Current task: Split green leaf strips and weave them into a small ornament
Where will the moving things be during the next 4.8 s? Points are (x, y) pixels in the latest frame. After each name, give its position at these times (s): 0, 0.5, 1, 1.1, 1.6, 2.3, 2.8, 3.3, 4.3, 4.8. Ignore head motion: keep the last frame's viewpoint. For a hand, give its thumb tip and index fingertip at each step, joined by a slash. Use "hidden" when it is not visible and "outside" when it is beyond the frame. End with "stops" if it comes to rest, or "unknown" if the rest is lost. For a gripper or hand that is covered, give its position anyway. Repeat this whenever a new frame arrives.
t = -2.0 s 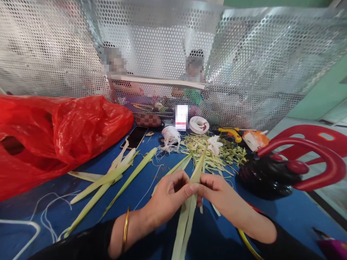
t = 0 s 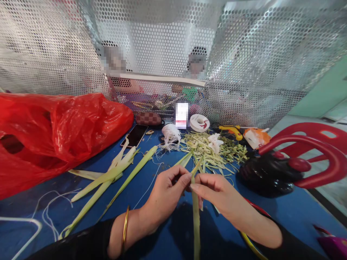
pale green leaf strip: (191, 181) (182, 202) (188, 185) (188, 184) (160, 223) (155, 223) (169, 206) (175, 214) (235, 160) (211, 130)
long pale green leaf strip: (196, 215) (178, 213) (189, 213) (189, 213) (195, 212) (205, 212) (209, 213) (213, 235) (240, 184) (229, 199)
left hand: (192, 174)/(189, 186) (193, 176)/(190, 190) (194, 174)/(190, 186) (198, 177)/(191, 184) (194, 176)/(190, 182) (191, 174)/(189, 180) (191, 167)/(186, 176) (200, 157)/(192, 164) (213, 188)/(211, 190) (182, 147)/(180, 154)
right hand: (189, 185)/(199, 201) (190, 179)/(197, 192) (191, 183)/(195, 193) (188, 186)/(194, 196) (192, 186)/(198, 195) (200, 183)/(210, 196) (208, 175)/(213, 186) (201, 176)/(204, 184) (255, 144)/(246, 142) (220, 163)/(228, 172)

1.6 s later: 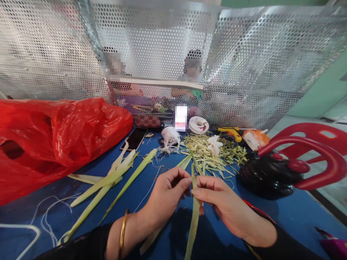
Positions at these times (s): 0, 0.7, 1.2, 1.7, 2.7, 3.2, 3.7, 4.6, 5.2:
pale green leaf strip: (160, 227) (154, 228) (168, 210) (174, 218) (234, 163) (208, 134) (214, 161) (200, 187) (202, 189)
long pale green leaf strip: (195, 215) (204, 216) (209, 217) (214, 244) (241, 189) (230, 204) outside stops
left hand: (194, 178)/(190, 185) (191, 177)/(189, 183) (191, 170)/(186, 179) (199, 160)/(190, 167) (212, 191)/(211, 193) (180, 151)/(179, 157) (185, 162)/(183, 169) (196, 166)/(192, 176) (203, 173)/(195, 181)
right hand: (191, 190)/(198, 198) (199, 187)/(210, 199) (207, 178)/(212, 189) (200, 179)/(203, 187) (252, 147)/(244, 145) (219, 166)/(227, 175) (248, 167)/(246, 170) (200, 175)/(200, 176) (199, 174)/(203, 181)

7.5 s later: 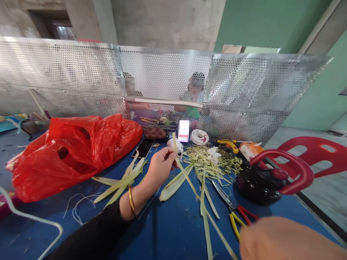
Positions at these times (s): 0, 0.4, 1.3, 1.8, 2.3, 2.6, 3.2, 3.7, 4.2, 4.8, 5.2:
pale green leaf strip: (185, 173) (179, 169) (188, 179) (200, 154) (193, 186) (188, 187) (188, 186) (188, 180) (192, 176) (192, 176) (195, 186)
long pale green leaf strip: (206, 224) (206, 224) (206, 224) (206, 224) (206, 224) (206, 224) (206, 224) (213, 203) (184, 237) stops
narrow pale green leaf strip: (210, 199) (210, 199) (210, 199) (210, 199) (210, 199) (210, 199) (210, 199) (215, 160) (203, 177) (200, 175) (205, 169)
left hand: (177, 154)/(176, 159) (178, 154)/(176, 160) (188, 160)/(186, 167) (178, 154)/(173, 148) (200, 184)/(205, 189) (198, 177)/(198, 185) (194, 174)/(193, 177) (192, 170)/(190, 174) (195, 169)/(193, 173) (198, 170)/(194, 176) (206, 177)/(201, 182)
right hand: outside (257, 181)/(244, 169) (210, 162)/(208, 162) (217, 160)/(216, 167) (206, 179)/(207, 186) (217, 161)/(219, 167) (206, 175)/(206, 179) (214, 159)/(213, 161) (199, 170)/(201, 173) (197, 174)/(199, 173) (202, 166)/(201, 172)

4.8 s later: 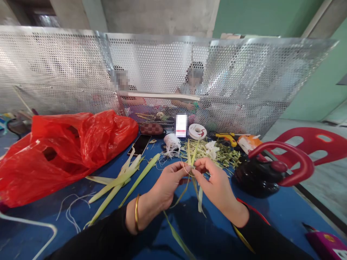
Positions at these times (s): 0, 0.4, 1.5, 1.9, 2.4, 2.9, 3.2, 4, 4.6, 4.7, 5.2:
pale green leaf strip: (189, 172) (192, 183) (178, 153) (179, 152) (174, 149) (172, 150) (173, 149) (166, 158) (172, 165) (177, 175) (188, 194)
long pale green leaf strip: (178, 237) (178, 237) (178, 237) (178, 237) (178, 237) (178, 237) (178, 237) (178, 237) (184, 204) (188, 181) (192, 191)
narrow pale green leaf strip: (195, 173) (200, 167) (182, 155) (183, 159) (175, 151) (173, 151) (174, 151) (165, 160) (171, 167) (176, 177) (187, 196)
left hand: (194, 167)/(190, 172) (203, 173)/(197, 179) (188, 162)/(188, 163) (188, 160)/(189, 161) (184, 157)/(188, 160) (181, 156)/(186, 158) (182, 158)/(186, 158) (168, 148)/(170, 150) (175, 154)/(180, 155) (181, 160)/(188, 163) (195, 178)/(204, 184)
right hand: (194, 170)/(196, 169) (199, 162)/(198, 168) (189, 177)/(197, 183) (184, 180)/(188, 191) (187, 181)/(191, 187) (190, 169)/(190, 183) (182, 178)/(187, 189) (174, 202)/(179, 208) (191, 175)/(195, 181) (199, 164)/(202, 173) (200, 162)/(203, 168)

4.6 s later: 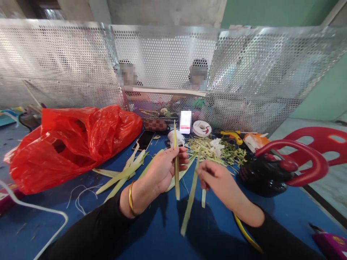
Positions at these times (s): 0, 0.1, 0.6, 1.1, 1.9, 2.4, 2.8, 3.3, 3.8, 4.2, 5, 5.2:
pale green leaf strip: (176, 160) (181, 170) (192, 189) (179, 161) (178, 161) (178, 161) (177, 162) (177, 163) (177, 165) (178, 165) (176, 162) (175, 161)
long pale green leaf strip: (191, 199) (196, 176) (198, 186) (182, 161) (182, 162) (182, 160) (179, 165) (179, 165) (179, 163) (180, 163) (178, 164) (176, 163)
narrow pale green leaf strip: (177, 162) (181, 172) (192, 191) (179, 162) (179, 163) (178, 163) (177, 163) (177, 164) (178, 165) (178, 165) (177, 163) (175, 162)
left hand: (179, 150)/(185, 150) (186, 156)/(193, 158) (200, 174)/(209, 180) (181, 150)/(185, 150) (179, 152)/(185, 151) (178, 151)/(184, 151) (178, 150)/(181, 151) (178, 151)/(180, 153) (178, 153)/(181, 153) (177, 152)/(182, 153) (180, 148)/(181, 151) (177, 148)/(178, 149)
right hand: (196, 171)/(199, 177) (204, 160)/(207, 169) (205, 158)/(208, 165) (181, 190)/(186, 198) (184, 190)/(185, 200) (186, 192)/(188, 203) (184, 190)/(185, 200) (184, 189)/(189, 193) (187, 190)/(188, 196) (187, 191)/(188, 197) (184, 186)/(188, 196) (185, 182)/(189, 194)

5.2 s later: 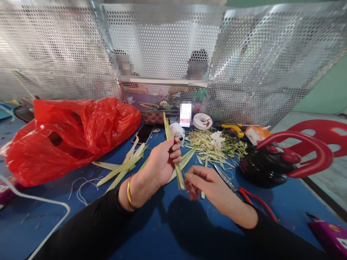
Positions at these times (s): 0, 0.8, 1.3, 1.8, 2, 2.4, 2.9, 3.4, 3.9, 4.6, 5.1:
pale green leaf strip: (174, 153) (172, 151) (175, 156) (178, 154) (179, 159) (202, 161) (211, 156) (196, 185) (183, 176) (186, 182) (186, 185)
long pale green leaf strip: (175, 155) (173, 153) (176, 157) (179, 156) (180, 159) (204, 161) (211, 157) (196, 195) (186, 188) (191, 192) (190, 192)
narrow pale green leaf strip: (175, 155) (172, 152) (175, 156) (178, 155) (179, 159) (202, 161) (211, 156) (194, 187) (183, 178) (187, 182) (187, 187)
short pale green leaf strip: (203, 189) (203, 189) (203, 189) (203, 189) (203, 189) (203, 189) (203, 189) (203, 189) (204, 180) (218, 171) (194, 197)
left hand: (177, 140)/(177, 142) (173, 138)/(173, 140) (177, 141)/(177, 144) (174, 136)/(184, 143) (178, 139)/(183, 147) (201, 155)/(202, 170) (211, 168)/(211, 181) (209, 168)/(213, 176) (186, 142)/(187, 145) (189, 151)/(191, 155) (186, 152)/(189, 152)
right hand: (184, 174)/(189, 186) (188, 187)/(186, 189) (176, 193)/(180, 189) (178, 181)/(182, 194) (177, 185)/(182, 193) (206, 154)/(207, 157) (211, 149)/(211, 155) (205, 159)/(209, 167) (205, 171)/(208, 173) (215, 176)/(220, 184) (191, 199)/(200, 207)

